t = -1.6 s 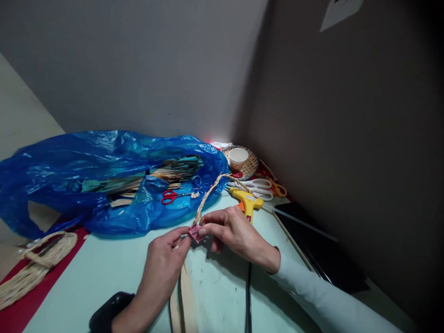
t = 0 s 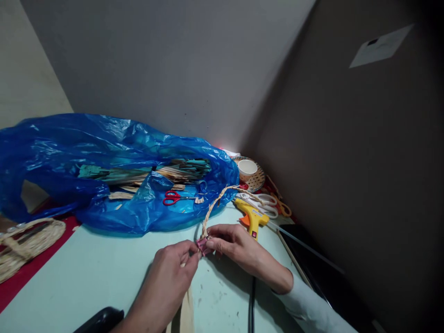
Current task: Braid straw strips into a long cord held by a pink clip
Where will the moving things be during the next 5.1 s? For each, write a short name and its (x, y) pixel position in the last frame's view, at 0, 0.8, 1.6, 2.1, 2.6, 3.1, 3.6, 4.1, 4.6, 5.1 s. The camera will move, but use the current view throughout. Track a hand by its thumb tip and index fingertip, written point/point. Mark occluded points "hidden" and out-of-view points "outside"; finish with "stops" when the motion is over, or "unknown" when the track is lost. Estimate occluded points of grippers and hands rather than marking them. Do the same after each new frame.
braided straw cord: (205, 225) (189, 229) (185, 220) (182, 219) (182, 219) (182, 218) (187, 189) (194, 194) (197, 198) (194, 205)
pink binder clip: (204, 245) (189, 252) (184, 239) (182, 238) (181, 237) (180, 236) (185, 202) (193, 207) (196, 211) (192, 221)
thin wire tie: hidden (207, 272) (200, 237) (205, 238) (203, 240) (201, 229) (199, 201) (207, 204) (204, 207) (207, 210)
left hand: (204, 249)/(203, 265) (198, 263)/(192, 260) (197, 252)/(190, 245) (193, 251)/(185, 242) unknown
right hand: (203, 241)/(204, 250) (221, 258)/(213, 259) (211, 238)/(209, 247) (216, 239)/(218, 243) (217, 242)/(216, 247) (214, 230)/(211, 235) (209, 202)/(206, 206) (216, 205)/(212, 210) (212, 208)/(206, 208) (218, 211)/(211, 212)

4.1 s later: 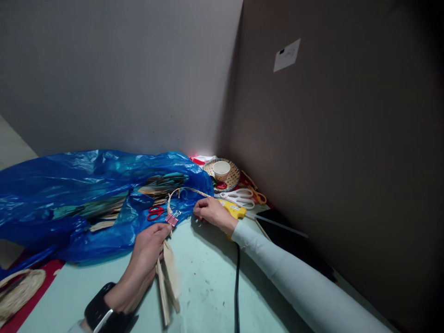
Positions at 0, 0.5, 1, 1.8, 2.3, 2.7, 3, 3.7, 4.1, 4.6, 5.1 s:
braided straw cord: (169, 208) (174, 210) (172, 218) (172, 221) (180, 226) (181, 234) stops
pink binder clip: (172, 220) (177, 223) (174, 233) (178, 235) (187, 235) stops
thin wire tie: (187, 213) (186, 216) (189, 218) (192, 216) (197, 219) stops
left hand: (179, 224)/(174, 231) (182, 227)/(177, 234) (180, 236)/(173, 246) (184, 241)/(180, 246) (195, 251)/(188, 242) (199, 266)/(191, 266) (193, 267)/(187, 289) (198, 303)/(206, 300) (202, 262)/(200, 256) (200, 265)/(196, 281) (200, 266)/(196, 279)
right hand: (196, 212)/(193, 217) (193, 216)/(189, 216) (199, 217)/(193, 220) (201, 216)/(196, 213) (186, 262)/(186, 266) (196, 261)/(199, 284) (196, 263)/(206, 282) (200, 273)/(207, 290) (198, 271)/(197, 295) (206, 273)/(207, 286) (188, 311)/(189, 300)

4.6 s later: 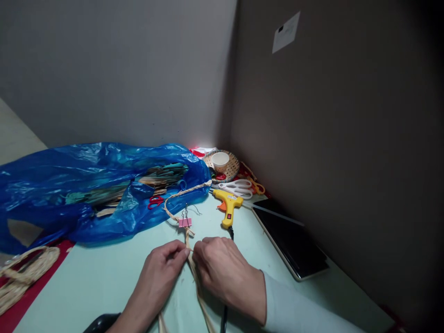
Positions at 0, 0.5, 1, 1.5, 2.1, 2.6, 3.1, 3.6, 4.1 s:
left hand: (194, 247)/(189, 262) (193, 248)/(190, 259) (193, 254)/(187, 257) (183, 257)/(185, 267) (201, 293)/(201, 272) (200, 258)/(195, 268) (196, 253)/(188, 277) (192, 255)/(193, 268) (195, 261)/(188, 259)
right hand: (199, 255)/(201, 267) (180, 285)/(182, 277) (189, 254)/(192, 274) (192, 253)/(193, 264) (195, 258)/(192, 267) (192, 255)/(191, 268) (195, 260)/(200, 269) (186, 258)/(187, 258) (191, 258)/(190, 268)

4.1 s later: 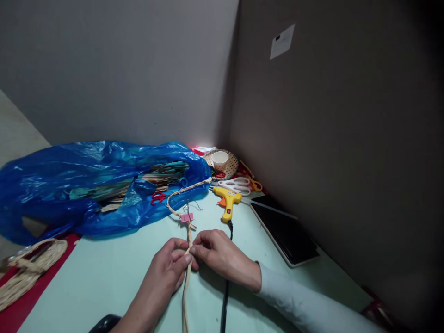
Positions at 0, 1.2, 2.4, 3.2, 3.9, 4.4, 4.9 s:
left hand: (198, 250)/(191, 249) (199, 246)/(200, 243) (196, 246)/(195, 262) (193, 253)/(189, 263) (200, 256)/(194, 268) (197, 251)/(191, 265) (197, 275)/(204, 262)
right hand: (194, 248)/(193, 257) (194, 254)/(191, 255) (191, 259)/(192, 258) (195, 252)/(192, 266) (201, 254)/(210, 267) (200, 254)/(209, 265) (199, 253)/(199, 267)

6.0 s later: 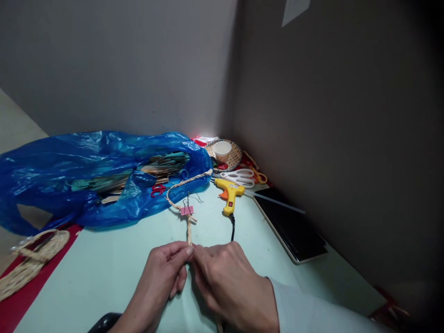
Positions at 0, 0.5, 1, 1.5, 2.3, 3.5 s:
right hand: (198, 268)/(197, 268) (188, 264)/(190, 265) (194, 249)/(196, 267) (196, 256)/(199, 271) (193, 256)/(188, 275) (190, 258)/(187, 262)

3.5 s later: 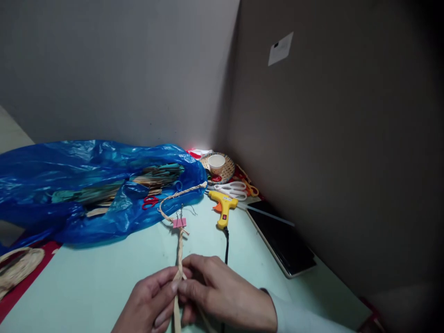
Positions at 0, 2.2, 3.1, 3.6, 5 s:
right hand: (183, 276)/(180, 281) (185, 279)/(185, 278) (186, 282)/(186, 295) (183, 285)/(188, 285) unknown

